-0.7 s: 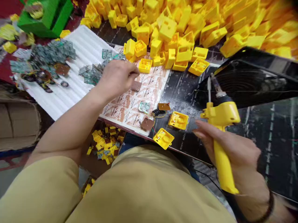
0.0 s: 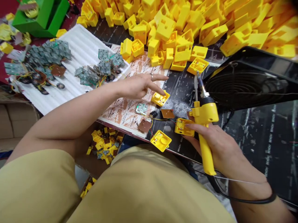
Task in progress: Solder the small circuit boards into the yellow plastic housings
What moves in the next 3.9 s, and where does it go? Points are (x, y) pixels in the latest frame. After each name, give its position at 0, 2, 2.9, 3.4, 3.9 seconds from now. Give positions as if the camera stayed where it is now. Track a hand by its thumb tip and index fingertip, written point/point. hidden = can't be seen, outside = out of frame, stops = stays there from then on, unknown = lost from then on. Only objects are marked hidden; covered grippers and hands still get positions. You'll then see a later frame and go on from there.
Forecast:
yellow soldering gun: (205, 119) hidden hidden hidden (204, 131)
yellow plastic housing: (160, 98) (164, 107) stops
wired circuit board with speaker: (153, 112) (158, 116) stops
left hand: (147, 91)/(163, 96) (152, 106)/(153, 109) (152, 107)/(152, 108) (156, 103)/(157, 105) (156, 101)/(156, 101)

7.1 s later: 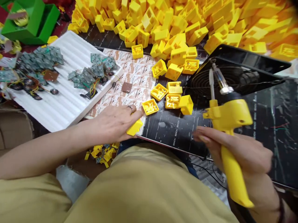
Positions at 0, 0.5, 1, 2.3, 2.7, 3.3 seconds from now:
yellow soldering gun: (229, 123) (150, 101) (185, 117) (213, 104) (208, 121) (181, 114)
yellow plastic housing: (135, 128) (140, 120) (141, 116) (155, 120) stops
yellow plastic housing: (150, 107) (157, 117) (166, 129) (168, 125) stops
yellow plastic housing: (186, 104) (186, 104) hidden (194, 118) (184, 131) hidden
wired circuit board with speaker: hidden hidden hidden (125, 87) (126, 111) (123, 114)
left hand: (138, 131)/(138, 115) (138, 128)/(140, 114) (143, 111)/(141, 99) (130, 91)/(129, 91) (123, 119)/(130, 125) (126, 118)/(125, 118)
right hand: (189, 133)/(186, 129) (153, 111)/(144, 109) (164, 137)/(167, 126) (189, 123)/(188, 113) (178, 138)/(182, 125) (162, 132)/(161, 120)

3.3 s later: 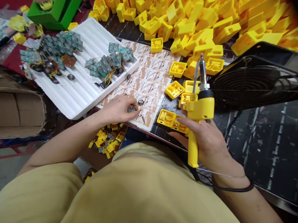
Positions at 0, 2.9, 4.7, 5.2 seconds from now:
yellow soldering gun: (199, 114) (204, 143) (214, 146) (232, 127)
yellow plastic housing: (166, 118) (157, 116) stops
left hand: (136, 112)/(135, 112) (149, 110)/(150, 113) (149, 114)/(147, 117) (158, 126)/(164, 109)
right hand: (173, 131)/(176, 118) (203, 153)/(207, 138) (206, 157)/(207, 147) (199, 139)/(203, 130)

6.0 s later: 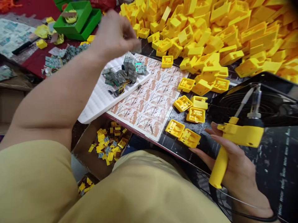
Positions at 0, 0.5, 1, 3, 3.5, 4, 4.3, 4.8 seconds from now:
yellow soldering gun: (237, 138) (208, 121) (205, 128) hidden (214, 176) (218, 176) (220, 176) (225, 166)
yellow plastic housing: (175, 128) (175, 128) (175, 128) (175, 128) (175, 133) stops
wired circuit board with speaker: (136, 46) (170, 59) (150, 125) (161, 137) stops
left hand: (138, 49)/(138, 46) (178, 49)/(176, 56) (160, 113)/(166, 115) (164, 131)/(162, 131) (165, 128)/(162, 132) (166, 127)/(161, 130) (165, 128)/(162, 129) (158, 124)/(155, 122)
right hand: (191, 149)/(213, 132) (174, 137)/(184, 123) (176, 143)/(182, 129) unknown

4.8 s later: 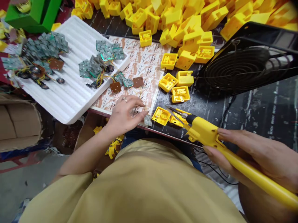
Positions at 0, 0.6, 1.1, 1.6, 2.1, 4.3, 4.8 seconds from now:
yellow soldering gun: (208, 136) (208, 138) (194, 139) (240, 133) (206, 109) (209, 126) (209, 126)
yellow plastic housing: (161, 116) (161, 116) (162, 116) (162, 116) (160, 119) (151, 119) (151, 119)
yellow plastic housing: (178, 118) (178, 118) (178, 118) (178, 118) (178, 118) (164, 107) (164, 107)
wired circuit board with speaker: (148, 121) hidden hidden hidden hidden (136, 123) (136, 123)
wired circuit board with speaker: (135, 82) (135, 82) (135, 82) (135, 82) (135, 82) (131, 85) (130, 86)
left hand: (143, 110)/(141, 109) (153, 109)/(152, 111) (152, 109)/(151, 112) (152, 109)/(151, 113) (160, 125)/(160, 116) (159, 98)/(158, 101) (159, 99)/(159, 102)
right hand: (208, 142)/(213, 132) (209, 148)/(213, 139) (195, 149)/(202, 151) (226, 155)/(269, 122) (181, 129)/(186, 116) (201, 134)/(215, 128) (207, 134)/(211, 134)

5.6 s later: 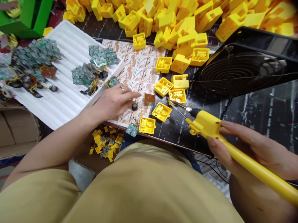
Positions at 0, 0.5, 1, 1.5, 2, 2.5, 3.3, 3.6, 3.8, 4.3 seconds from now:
yellow soldering gun: (210, 129) (213, 129) (220, 128) (221, 129) (225, 131) (204, 138) (216, 126) (220, 122) (223, 119) (206, 102)
yellow plastic housing: (163, 87) (163, 87) (163, 87) (163, 87) (163, 87) (163, 87) (163, 87) (163, 87) (164, 87) (162, 97)
wired circuit board with speaker: (143, 100) (141, 97) (149, 98) (149, 97) (148, 101) (124, 92) (125, 91) (125, 91) (128, 94) (136, 102)
left hand: (133, 98)/(139, 96) (154, 103)/(162, 97) (149, 95)/(149, 96) (145, 97)/(145, 98) (154, 105)/(157, 106) (149, 112)/(149, 116) (147, 112)/(148, 114) (148, 111)/(148, 113) (160, 99)/(159, 94) (142, 81)/(161, 88)
right hand: (207, 132)/(217, 119) (212, 143)/(221, 129) (218, 132)/(226, 121) (220, 134)/(229, 123) (223, 140)/(236, 124) (203, 149)/(211, 143) unknown

